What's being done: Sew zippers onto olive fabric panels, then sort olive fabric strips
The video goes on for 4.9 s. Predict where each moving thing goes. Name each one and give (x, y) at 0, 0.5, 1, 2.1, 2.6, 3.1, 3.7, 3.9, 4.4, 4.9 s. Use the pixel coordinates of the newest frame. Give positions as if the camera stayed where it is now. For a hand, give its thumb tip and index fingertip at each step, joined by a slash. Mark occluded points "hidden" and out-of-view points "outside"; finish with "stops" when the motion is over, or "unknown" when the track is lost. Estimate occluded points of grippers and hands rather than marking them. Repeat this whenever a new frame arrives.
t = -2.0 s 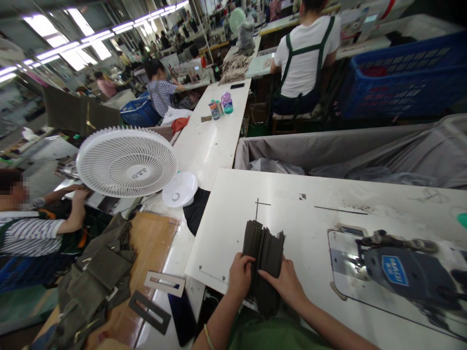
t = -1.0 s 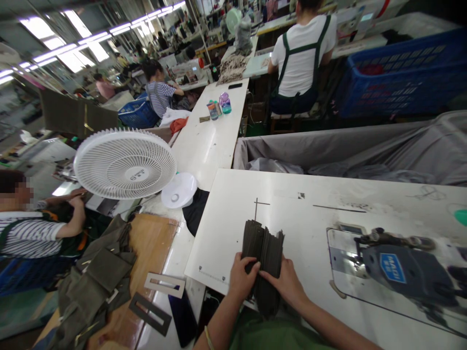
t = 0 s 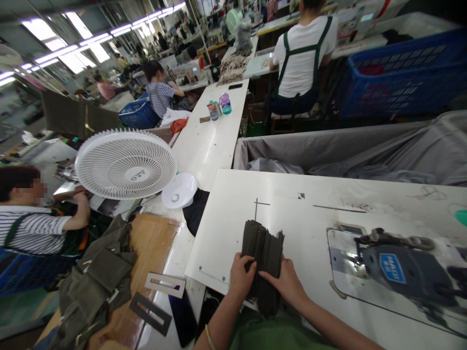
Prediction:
left hand: (253, 264)/(255, 260) (248, 268)/(257, 265) (259, 267)/(257, 263) (249, 266)/(257, 263) (261, 267)/(257, 262) (254, 266)/(257, 262) (250, 268)/(260, 266) (258, 265)/(260, 263) (261, 267)/(260, 264) (251, 273)/(256, 257)

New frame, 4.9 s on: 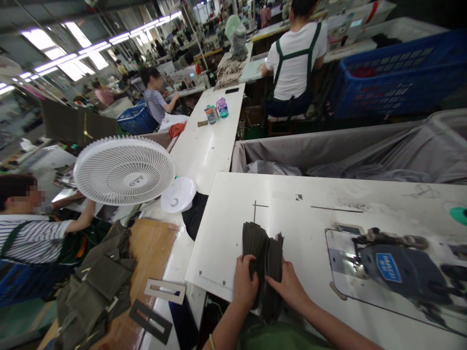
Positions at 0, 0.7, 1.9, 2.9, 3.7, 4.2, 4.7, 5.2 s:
left hand: (251, 277)/(256, 260) (265, 275)/(261, 268) (258, 266)/(257, 261) (252, 269)/(255, 259) (257, 265)/(258, 263) (253, 270)/(257, 261) (254, 269)/(259, 265) (254, 270)/(257, 260)
right hand: (270, 275)/(273, 258) (270, 277)/(273, 259) (266, 270)/(271, 246) (265, 272)/(271, 248) stops

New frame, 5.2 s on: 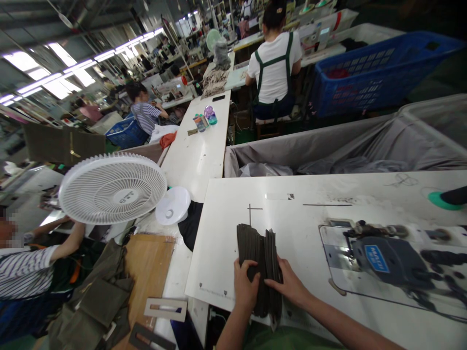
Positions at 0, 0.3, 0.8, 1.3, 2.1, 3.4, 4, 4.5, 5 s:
left hand: (255, 277)/(257, 266) (254, 275)/(260, 271) (256, 276)/(258, 268) (255, 276)/(260, 269) (259, 271)/(260, 269) (263, 272)/(260, 270) (255, 274)/(259, 267) (259, 271)/(261, 266) (261, 270)/(260, 266)

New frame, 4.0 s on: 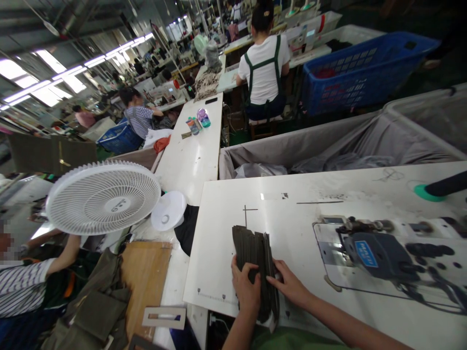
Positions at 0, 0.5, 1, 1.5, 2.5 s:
thick stack of olive fabric strips: (255, 271) (254, 271) (252, 268) (253, 268) (234, 240)
left hand: (253, 277)/(256, 269) (257, 273)/(259, 268) (259, 272)/(258, 268) (257, 271)/(257, 268) (226, 234)/(217, 225)
right hand: (269, 277)/(265, 258) (266, 279)/(264, 256) (265, 283)/(263, 252) (269, 278)/(265, 256) (243, 240)/(244, 228)

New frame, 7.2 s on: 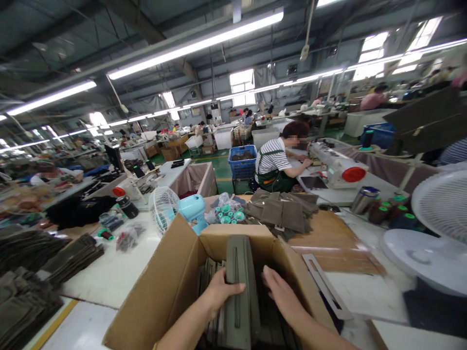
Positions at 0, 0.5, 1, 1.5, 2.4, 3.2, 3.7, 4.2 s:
thin stack of olive fabric strips: (240, 289) (425, 318) hidden hidden hidden hidden hidden hidden
left hand: (251, 289)/(245, 275) outside/(443, 334) unknown
right hand: (263, 272)/(261, 269) outside/(462, 331) unknown

